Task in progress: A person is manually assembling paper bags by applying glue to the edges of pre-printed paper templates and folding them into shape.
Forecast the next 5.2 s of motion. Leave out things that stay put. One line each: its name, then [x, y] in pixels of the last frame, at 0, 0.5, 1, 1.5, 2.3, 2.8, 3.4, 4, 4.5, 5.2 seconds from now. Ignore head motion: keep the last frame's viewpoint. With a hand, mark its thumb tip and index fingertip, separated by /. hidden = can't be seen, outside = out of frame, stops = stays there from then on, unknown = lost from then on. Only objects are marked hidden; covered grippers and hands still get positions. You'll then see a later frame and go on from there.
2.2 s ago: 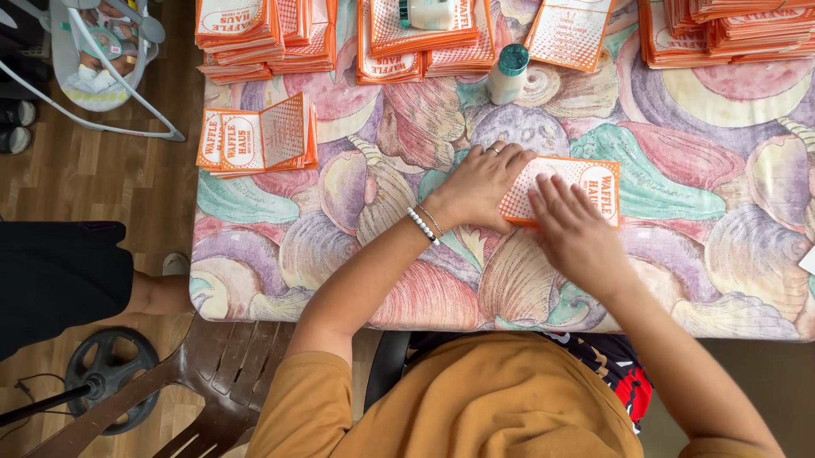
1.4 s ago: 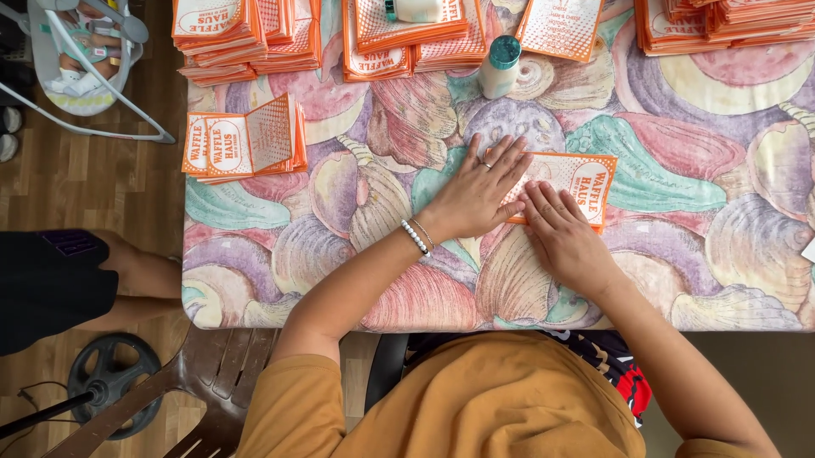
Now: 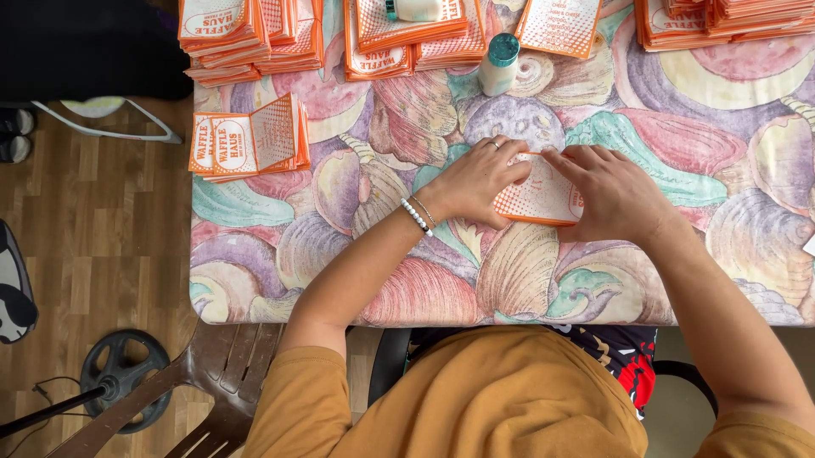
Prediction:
stack of orange and white Waffle Haus paper bags: [551, 188] [547, 186] [553, 185] [553, 190] [550, 187] [561, 193] [562, 193] [529, 153] [562, 188] [551, 195]
left hand: [504, 223]/[518, 181] [533, 194]/[491, 118] [492, 158]/[469, 138] [536, 187]/[506, 115] [535, 197]/[546, 154] [543, 232]/[549, 161] [544, 229]/[550, 155] [518, 165]/[494, 110] [495, 180]/[460, 154] [501, 222]/[491, 194]
right hand: [560, 240]/[544, 151] [652, 172]/[676, 149] [587, 206]/[649, 167] [571, 208]/[650, 129] [544, 191]/[555, 150] [556, 178]/[550, 152] [556, 172]/[562, 162] [555, 147]/[567, 144] [579, 167]/[584, 165] [559, 177]/[564, 169]

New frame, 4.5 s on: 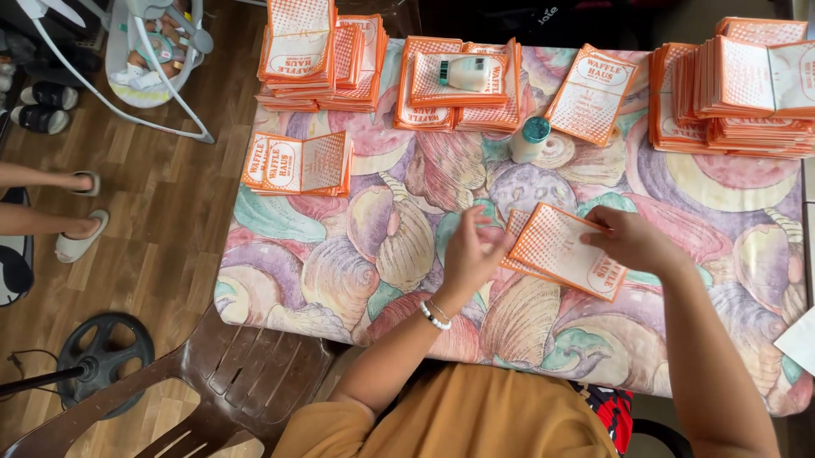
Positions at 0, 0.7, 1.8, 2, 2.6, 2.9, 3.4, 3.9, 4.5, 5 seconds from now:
stack of orange and white Waffle Haus paper bags: [569, 252] [559, 257] [548, 218] [548, 217] [517, 255] [528, 243] [511, 228] [404, 107] [421, 31] [443, 66]
white glue bottle with teal cap: [466, 74] [466, 74] [466, 74] [466, 74] [466, 74] [466, 74] [466, 74] [472, 63] [501, 39] [471, 45]
left hand: [514, 237]/[486, 208] [511, 273]/[507, 247] [525, 235]/[522, 221] [524, 228]/[518, 222] [502, 226]/[487, 227] [482, 235]/[479, 234] [466, 234]/[452, 191] [374, 128]/[380, 127] [385, 45]/[386, 37] [411, 79]/[414, 74]
right hand: [587, 237]/[591, 235] [568, 243]/[573, 236] [555, 241]/[570, 226] [556, 237]/[565, 225] [542, 249]/[538, 214] [545, 251]/[558, 201] [539, 206]/[532, 200] [470, 81]/[468, 32] [494, 59]/[508, 22] [471, 63]/[479, 25]

